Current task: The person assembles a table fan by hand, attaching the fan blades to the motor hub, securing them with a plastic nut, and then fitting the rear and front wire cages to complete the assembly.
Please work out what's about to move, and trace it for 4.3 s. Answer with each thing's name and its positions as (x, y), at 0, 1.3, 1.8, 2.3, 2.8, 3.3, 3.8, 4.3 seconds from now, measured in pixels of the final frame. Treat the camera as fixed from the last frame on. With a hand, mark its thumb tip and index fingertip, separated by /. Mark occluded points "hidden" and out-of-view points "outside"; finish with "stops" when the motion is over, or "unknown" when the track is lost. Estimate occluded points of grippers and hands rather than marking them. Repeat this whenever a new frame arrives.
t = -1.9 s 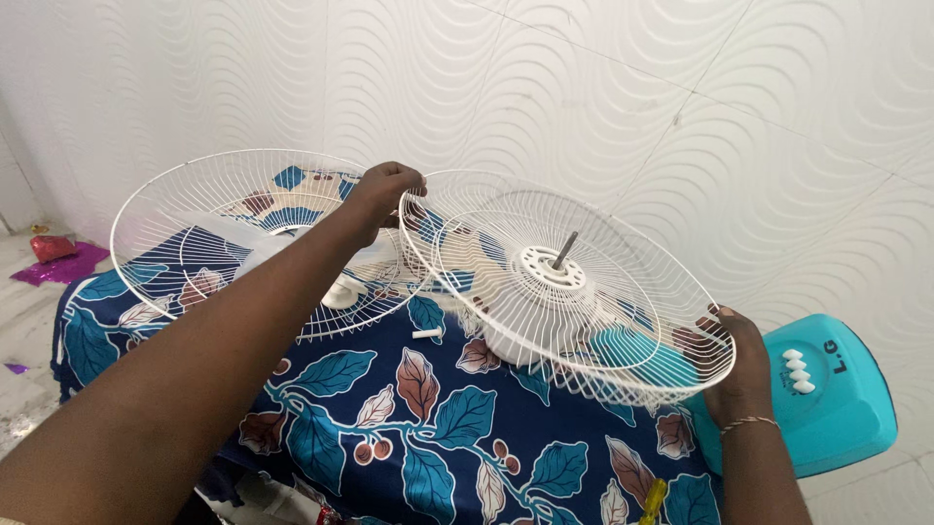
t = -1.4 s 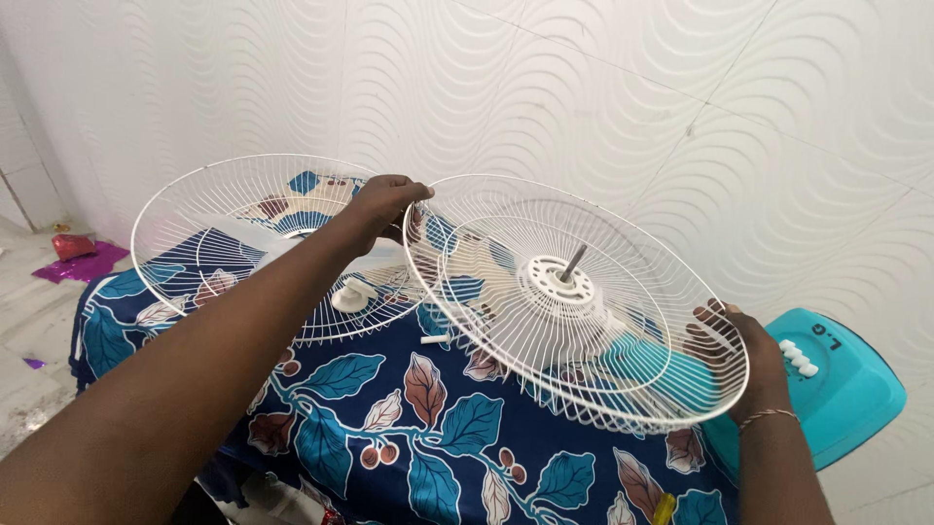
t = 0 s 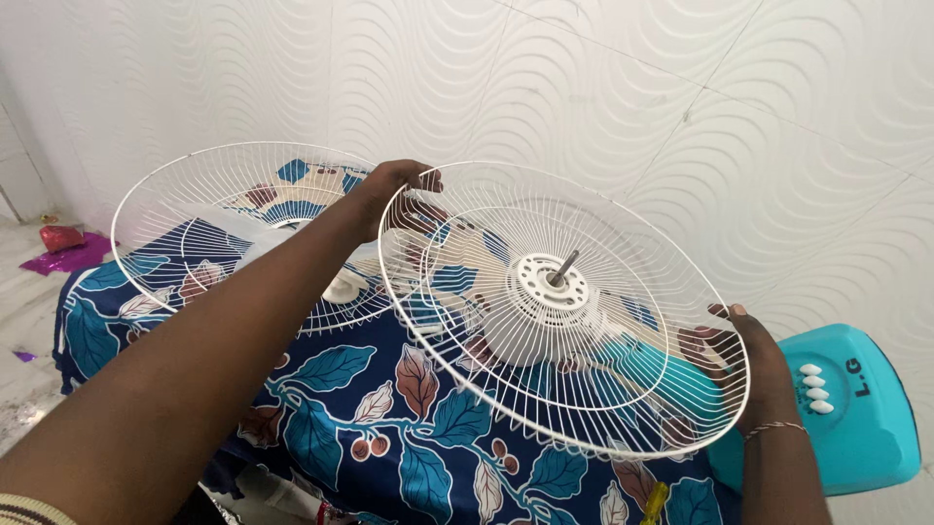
left hand: (420, 181)/(439, 181) (446, 161)/(457, 161) (472, 167)/(469, 158) (449, 198)/(440, 154) (450, 165)/(453, 171) (442, 158)/(453, 165) (445, 171)/(446, 178) (444, 175)/(457, 164)
right hand: (737, 309)/(710, 310) (737, 330)/(709, 336) (731, 313)/(711, 316) (725, 306)/(712, 301) (724, 317)/(703, 315) (728, 313)/(701, 310) (728, 302)/(700, 315) (723, 305)/(706, 330)

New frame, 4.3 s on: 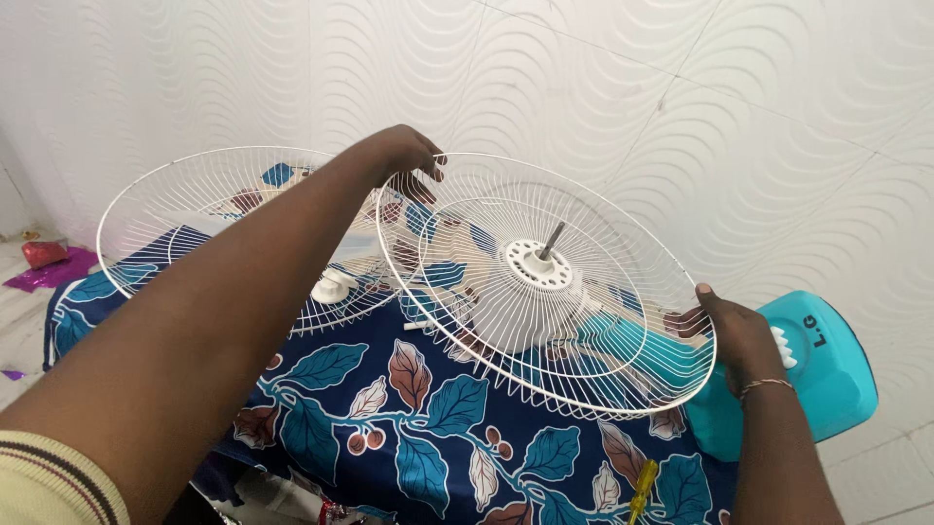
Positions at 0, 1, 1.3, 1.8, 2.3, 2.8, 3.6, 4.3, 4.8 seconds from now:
left hand: (431, 175)/(443, 165) (512, 271)/(526, 235) (469, 221)/(472, 161) (427, 160)/(434, 153) (416, 178)/(417, 184) (409, 190)/(398, 205) (421, 201)/(399, 249) (413, 151)/(417, 206) (418, 145)/(425, 179)
right hand: (705, 292)/(689, 317) (720, 283)/(695, 296) (704, 297)/(687, 284) (709, 299)/(684, 291) (744, 282)/(697, 283) (740, 288)/(710, 279) (735, 288)/(703, 278) (726, 292)/(711, 309) (728, 297)/(711, 307)

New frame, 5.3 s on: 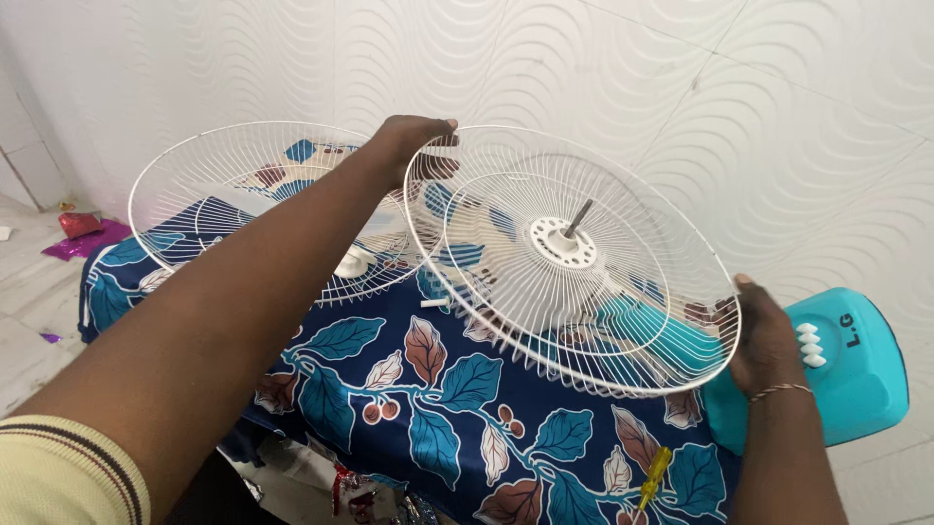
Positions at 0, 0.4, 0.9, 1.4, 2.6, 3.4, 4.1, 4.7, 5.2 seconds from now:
white plastic lock nut: (359, 255) (359, 255) (359, 255) (359, 255) (359, 255) (359, 255) (367, 254) (419, 101) (582, 198)
left hand: (450, 121)/(455, 136) (441, 135)/(451, 143) (430, 153)/(426, 163) (419, 179)/(409, 185) (551, 270)/(564, 232) (383, 224)/(384, 217) (370, 244)/(377, 233) (419, 97)/(421, 86) (565, 200)/(578, 183)
right hand: (744, 283)/(720, 292) (744, 278)/(718, 292) (732, 284)/(710, 278) (598, 245)/(618, 219) (561, 279)/(594, 253) (568, 292)/(609, 256) (560, 289)/(604, 246) stops

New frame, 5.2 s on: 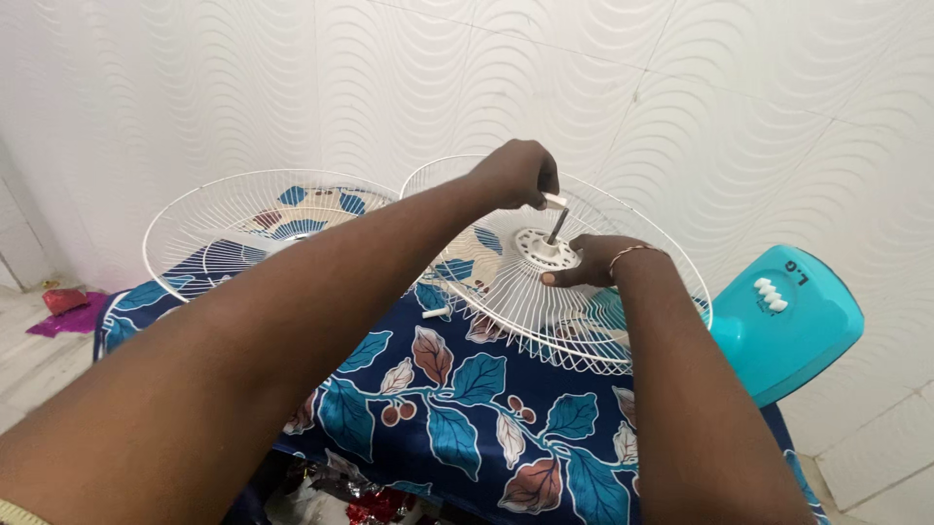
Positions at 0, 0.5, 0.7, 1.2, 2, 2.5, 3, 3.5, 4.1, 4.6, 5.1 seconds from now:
white plastic lock nut: (553, 200) (566, 212) (561, 228) (558, 243) (556, 234) (555, 237) (554, 232) stops
left hand: (539, 208)/(548, 192) (555, 219)/(565, 204) (544, 241)/(558, 223) (545, 258)/(541, 224) (546, 242)/(544, 220) (543, 239)/(535, 220) (533, 243)/(526, 221) (534, 239)/(522, 225) (535, 241)/(539, 218) (532, 239)/(534, 221) (526, 228)/(528, 218)
right hand: (541, 286)/(575, 247) (539, 283)/(570, 252) (538, 282)/(568, 251) (543, 286)/(576, 224) (539, 280)/(566, 227) (540, 279)/(566, 226) (546, 256)/(567, 227) (555, 255)/(562, 224) (543, 246)/(558, 215) (547, 246)/(561, 222) (546, 253)/(561, 226)

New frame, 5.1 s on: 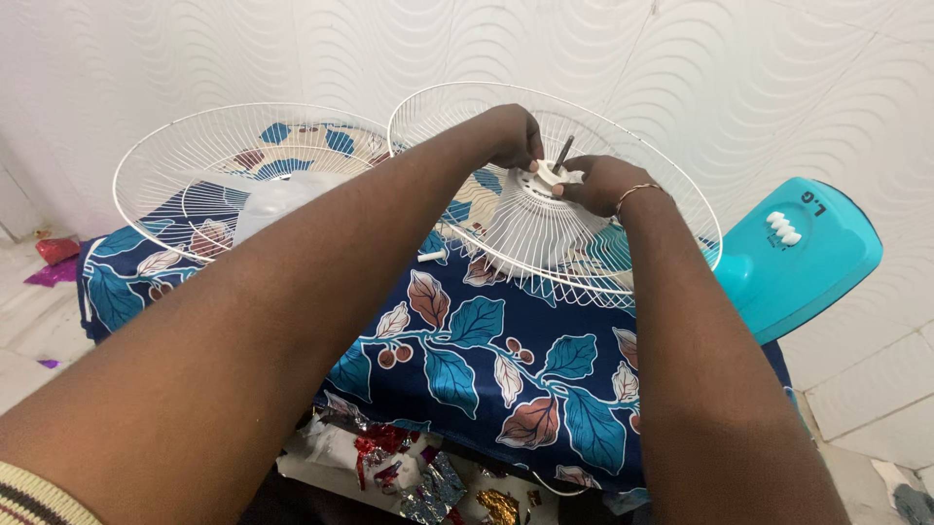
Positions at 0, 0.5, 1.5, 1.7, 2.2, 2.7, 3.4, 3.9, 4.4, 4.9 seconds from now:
left hand: (532, 171)/(533, 160) (524, 164)/(540, 157) (532, 190)/(526, 161) (535, 187)/(529, 163) (534, 178)/(532, 162) (535, 177)/(534, 160) (532, 179)/(547, 158) (537, 193)/(533, 168) (539, 179)/(545, 168) (531, 169)/(553, 163)
right hand: (552, 197)/(569, 168) (544, 188)/(578, 175) (542, 194)/(574, 168) (547, 193)/(569, 166) (541, 185)/(575, 168) (545, 192)/(572, 174) (542, 202)/(583, 186) (551, 198)/(581, 159) (564, 191)/(567, 166) (548, 199)/(571, 153)

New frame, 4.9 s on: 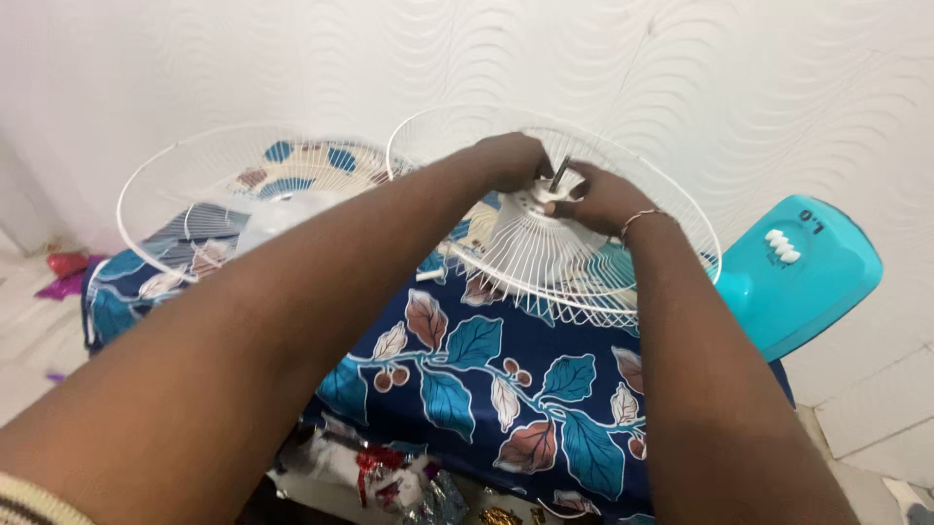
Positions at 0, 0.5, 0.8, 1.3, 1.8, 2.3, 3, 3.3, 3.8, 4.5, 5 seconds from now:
left hand: (529, 180)/(551, 174) (529, 191)/(541, 155) (531, 184)/(536, 154) (533, 179)/(537, 157) (538, 185)/(534, 155) (546, 188)/(532, 156) (529, 184)/(533, 157) (534, 184)/(534, 159) (529, 176)/(536, 156) (531, 173)/(538, 159) (528, 180)/(537, 159)
right hand: (544, 211)/(568, 164) (543, 216)/(573, 189) (545, 218)/(575, 183) (548, 215)/(578, 187) (552, 217)/(581, 196) (549, 216)/(575, 193) (550, 215)/(576, 184) (549, 214)/(570, 167) (544, 213)/(570, 176) (548, 208)/(563, 209) (548, 211)/(575, 174)

